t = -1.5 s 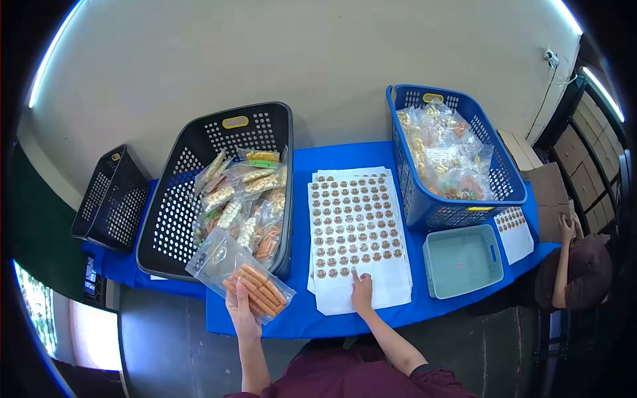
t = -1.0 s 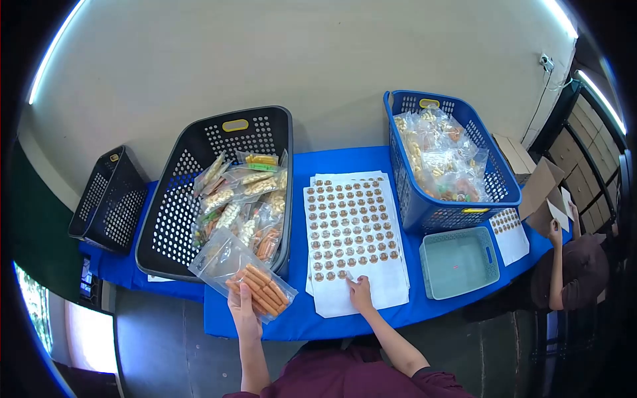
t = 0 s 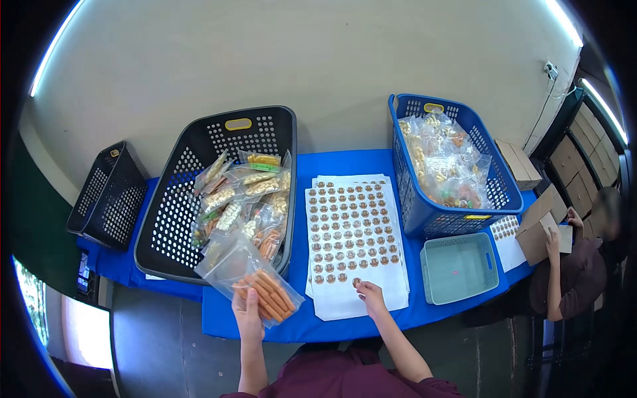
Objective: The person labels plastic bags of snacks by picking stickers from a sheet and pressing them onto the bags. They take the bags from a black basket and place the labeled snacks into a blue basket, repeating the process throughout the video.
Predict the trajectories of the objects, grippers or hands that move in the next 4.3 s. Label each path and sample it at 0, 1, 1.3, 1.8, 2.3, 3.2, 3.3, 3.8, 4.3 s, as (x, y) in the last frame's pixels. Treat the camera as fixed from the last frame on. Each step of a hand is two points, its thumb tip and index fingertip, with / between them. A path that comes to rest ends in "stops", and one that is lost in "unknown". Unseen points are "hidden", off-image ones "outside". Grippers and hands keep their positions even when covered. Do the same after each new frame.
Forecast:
clear bag of orange snack sticks: (253, 282) (359, 295) (358, 298) (360, 301) (354, 302) (355, 291) (359, 290) (395, 284) (426, 258)
round brown sticker: (356, 283) (363, 305) (360, 303) (361, 305) (354, 305) (354, 297) (356, 295) (395, 288) (426, 261)
left hand: (249, 290)/(254, 278) (349, 297)/(357, 286) (350, 304)/(357, 291) (359, 312)/(361, 296) (350, 312)/(355, 297) (351, 293)/(355, 287) (354, 293)/(358, 284) (393, 293)/(395, 279) (423, 259)/(424, 250)
right hand: (358, 284)/(356, 286) (370, 307)/(371, 304) (367, 307)/(376, 302) (372, 310)/(382, 309) (359, 309)/(361, 301) (355, 306)/(361, 299) (360, 306)/(366, 295) (402, 281)/(401, 286) (433, 255)/(431, 258)

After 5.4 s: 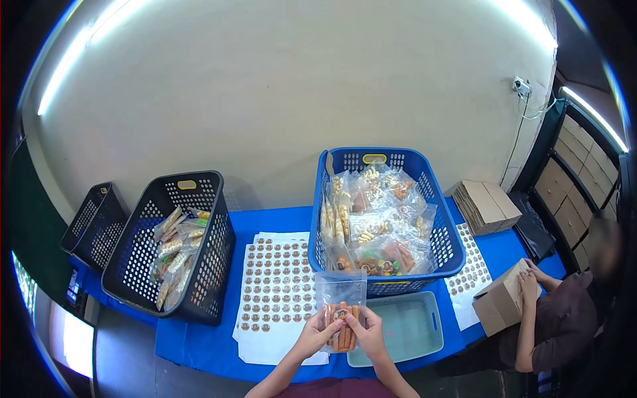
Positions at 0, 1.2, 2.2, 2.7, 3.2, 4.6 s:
clear bag of orange snack sticks: (341, 312) (341, 308) (344, 313) (320, 338) (308, 360) (296, 365)
round brown sticker: (340, 315) (341, 313) (344, 317) (317, 345) hidden hidden
left hand: (339, 322)/(340, 308) (337, 319)/(333, 308) (337, 324)/(337, 314) (292, 317)/(298, 314) (313, 347)/(310, 343) (307, 338)/(310, 345)
right hand: (348, 316)/(347, 312) (347, 310)/(344, 306) (346, 324)/(345, 314) (325, 350)/(324, 336) (318, 349)/(320, 346) (316, 387)/(309, 376)

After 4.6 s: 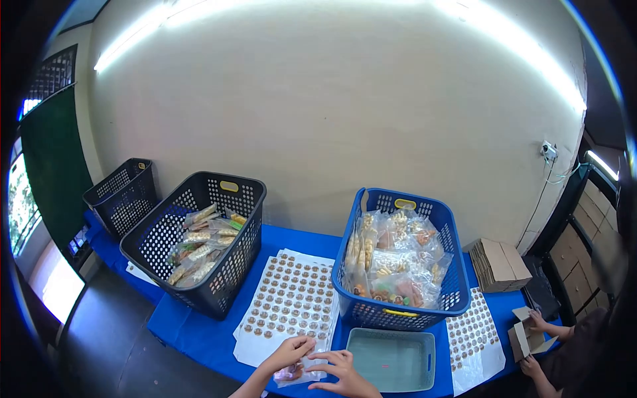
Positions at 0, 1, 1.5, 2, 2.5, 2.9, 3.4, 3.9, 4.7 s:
clear bag of orange snack sticks: (297, 366) (269, 358) (209, 331) (192, 321) (216, 301) (244, 289) (421, 260) hidden hidden
clear bag of white oval snacks: hidden (202, 270) (202, 270) (202, 270) (202, 270) (202, 270) (202, 270) (202, 270) (197, 251)
round brown sticker: hidden hidden hidden (152, 302) (165, 287) (191, 277) hidden hidden hidden
left hand: (314, 343)/(314, 351) (244, 336)/(244, 336) (149, 295)/(151, 300) (134, 263)/(136, 271) (158, 289)/(167, 291) (151, 277)/(157, 258) (142, 256)/(146, 250) (135, 229)/(139, 227) (206, 274)/(208, 274)
right hand: (314, 386)/(311, 373) (247, 347)/(256, 351) (180, 330)/(185, 331) (175, 316)/(174, 318) (169, 306)/(174, 306) (191, 302)/(195, 303) (347, 262)/(329, 261) (266, 306)/(263, 315) (246, 313)/(248, 311)

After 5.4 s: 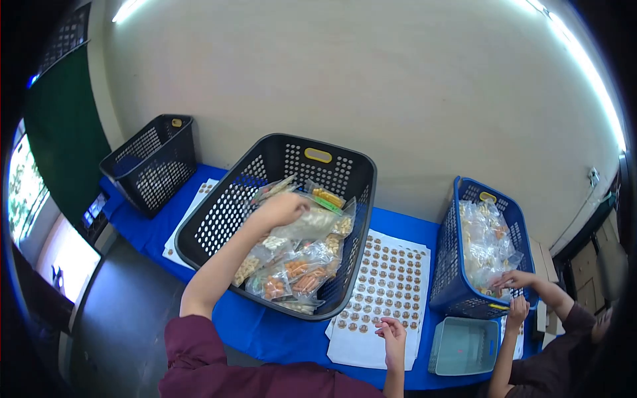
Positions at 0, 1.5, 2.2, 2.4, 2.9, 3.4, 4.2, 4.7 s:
clear bag of white oval snacks: (307, 223) (234, 296) (216, 311) (214, 313) (255, 317) (345, 334) (463, 331) (481, 334)
round brown sticker: (363, 328) (363, 328) (363, 328) (363, 328) (362, 330) (362, 331) (478, 341) (487, 339)
left hand: (300, 213)/(306, 209) (226, 300)/(224, 283) (201, 312)/(209, 299) (200, 313)/(209, 300) (239, 319)/(246, 304) (334, 336)/(333, 321) (459, 334)/(457, 333) (475, 339)/(471, 335)
right hand: (384, 323)/(382, 319) (345, 331)/(345, 329) (359, 335)/(368, 327) (359, 337)/(365, 331) (367, 332)/(370, 331) (362, 330)/(363, 330) (476, 343)/(476, 339) (485, 340)/(494, 330)

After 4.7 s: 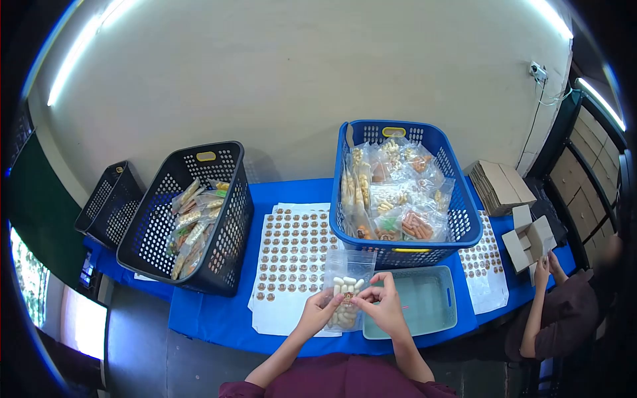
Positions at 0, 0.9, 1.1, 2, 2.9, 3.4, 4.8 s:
clear bag of white oval snacks: (347, 291) (347, 278) (347, 280) (341, 275) (347, 282) (346, 278) (335, 293)
round brown sticker: (348, 298) (347, 282) (347, 285) (342, 280) (347, 286) (346, 281) hidden
left hand: (341, 297)/(345, 292) (345, 290)/(344, 280) (344, 294)/(344, 283) (337, 278)/(340, 275) (346, 291)/(346, 281) (342, 281)/(345, 276) (333, 280)/(336, 279)
right hand: (355, 299)/(372, 285) (349, 280)/(350, 273) (351, 278)/(351, 279) (347, 283)/(347, 275) (356, 277)/(353, 277) (351, 278)/(352, 273) (338, 284)/(347, 283)

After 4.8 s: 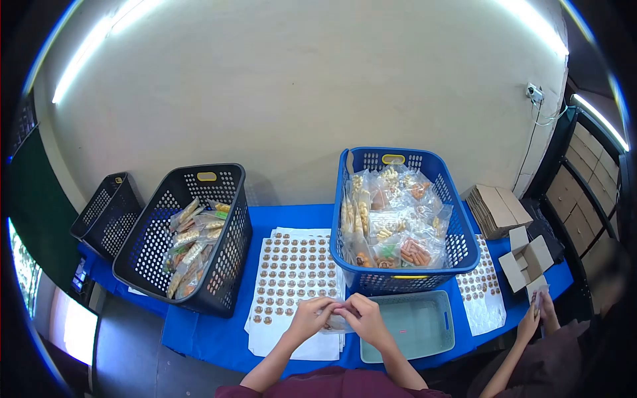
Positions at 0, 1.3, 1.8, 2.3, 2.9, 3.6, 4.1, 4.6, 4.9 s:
clear bag of white oval snacks: (335, 319) (314, 334) (333, 323) (306, 312) (292, 299) (338, 278) (344, 282) stops
round brown sticker: hidden hidden hidden hidden (300, 301) (339, 281) (344, 283) (346, 286) (344, 292)
left hand: (334, 307)/(336, 306) (320, 295)/(326, 288) (338, 313)/(334, 310) (302, 290)/(297, 292) (262, 255)/(270, 263) (337, 296)/(339, 291) (344, 307)/(342, 323) (346, 309)/(344, 326) (337, 315)/(333, 332)
right hand: (340, 311)/(348, 310) (340, 323)/(342, 321) (335, 315)/(344, 317) (316, 322)/(327, 325) (337, 314)/(328, 318) (358, 307)/(351, 310) (363, 307)/(358, 314) (367, 305)/(359, 315) (357, 312)/(352, 320)

